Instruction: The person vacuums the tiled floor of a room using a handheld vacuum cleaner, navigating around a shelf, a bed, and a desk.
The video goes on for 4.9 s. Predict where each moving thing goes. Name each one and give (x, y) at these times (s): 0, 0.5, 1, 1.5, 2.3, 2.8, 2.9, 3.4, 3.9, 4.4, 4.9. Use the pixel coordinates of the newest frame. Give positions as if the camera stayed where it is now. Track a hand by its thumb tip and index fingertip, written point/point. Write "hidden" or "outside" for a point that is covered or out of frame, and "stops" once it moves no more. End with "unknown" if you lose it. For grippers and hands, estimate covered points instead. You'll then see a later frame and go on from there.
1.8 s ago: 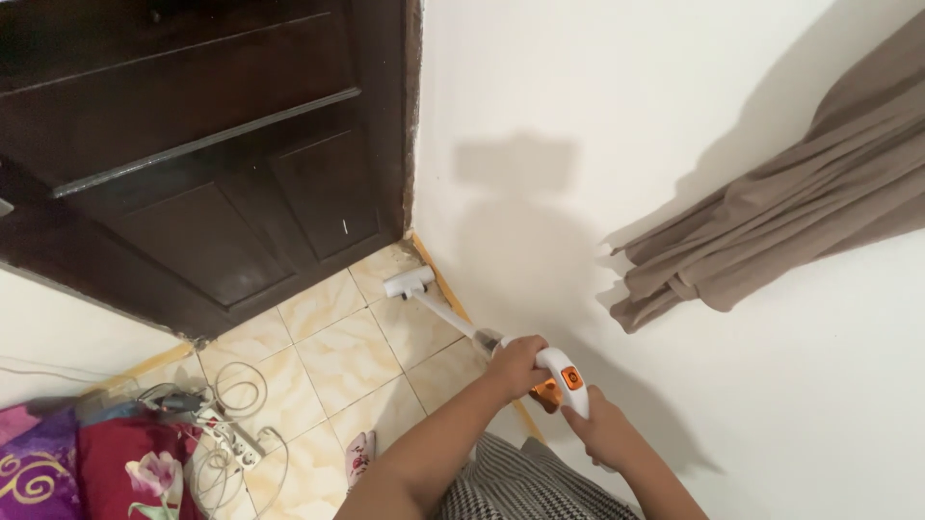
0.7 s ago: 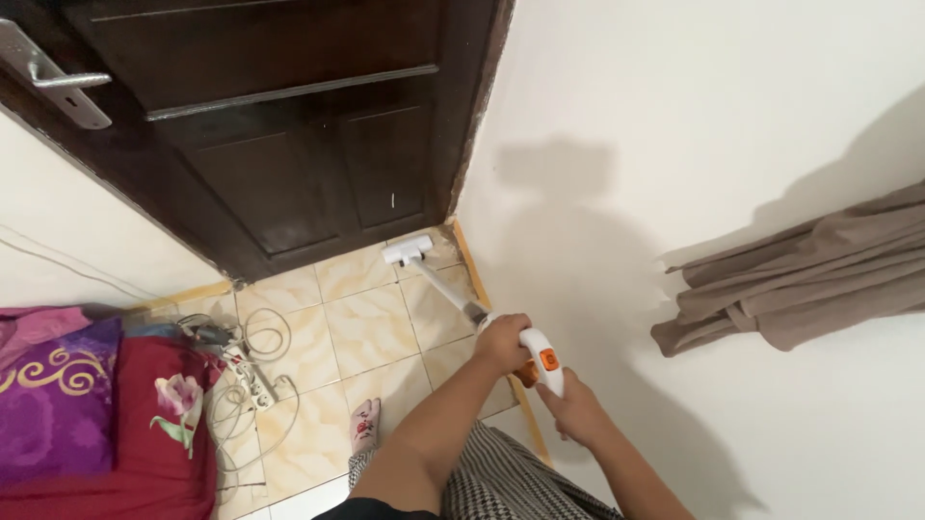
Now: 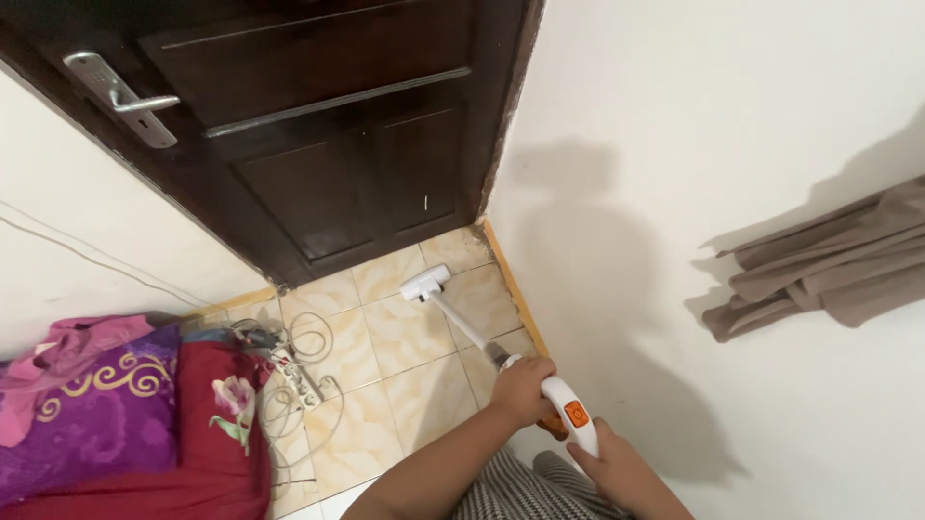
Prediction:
white and orange stick vacuum cleaner: (497, 355) (397, 356) (360, 463) (329, 457) outside outside outside outside outside outside outside
left hand: (552, 401)/(550, 380) (442, 395)/(443, 375) outside/(412, 506) (381, 508)/(380, 486) outside outside outside outside outside outside outside
right hand: (569, 443)/(581, 435) (434, 442)/(453, 438) outside outside outside outside outside outside outside outside outside

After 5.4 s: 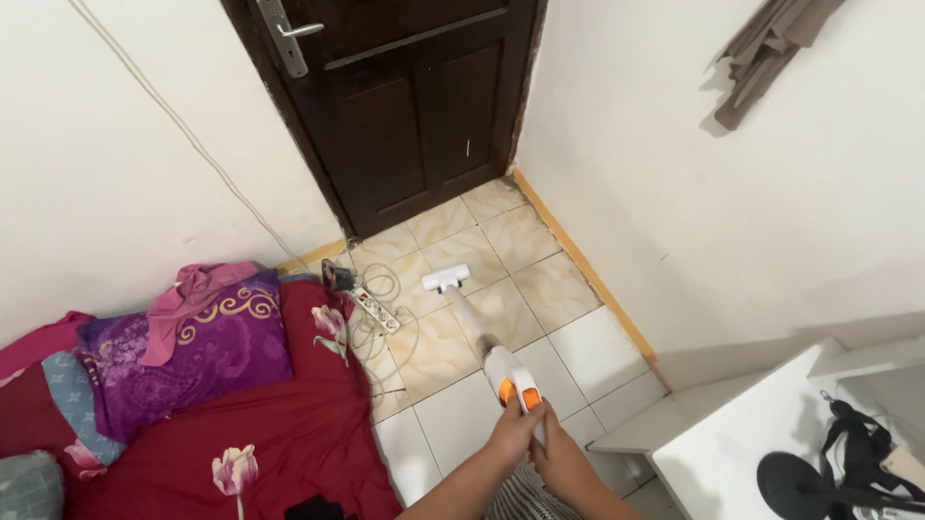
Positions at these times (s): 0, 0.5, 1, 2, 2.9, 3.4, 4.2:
white and orange stick vacuum cleaner: (490, 350) (477, 358) (494, 350) outside (502, 454) (522, 503) outside
left hand: (541, 404)/(536, 398) (529, 405)/(519, 399) (550, 403)/(536, 397) outside (578, 487)/(569, 484) outside outside
right hand: (532, 434)/(544, 392) (512, 454)/(527, 405) (531, 458)/(541, 400) outside outside/(570, 490) outside outside

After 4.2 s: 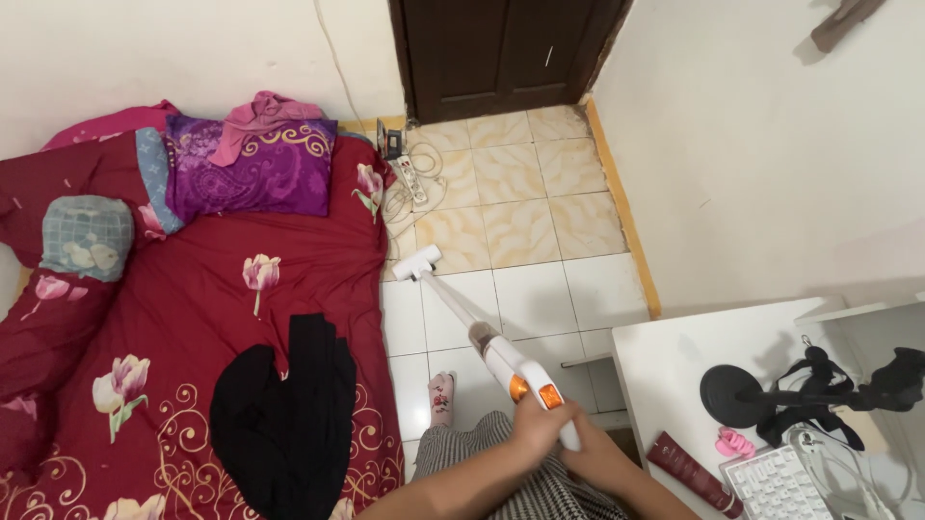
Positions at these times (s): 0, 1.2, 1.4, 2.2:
white and orange stick vacuum cleaner: (484, 338) (381, 466) (372, 505) outside
left hand: (573, 406)/(567, 404) outside/(415, 512) outside outside
right hand: (557, 451)/(555, 408) outside outside outside

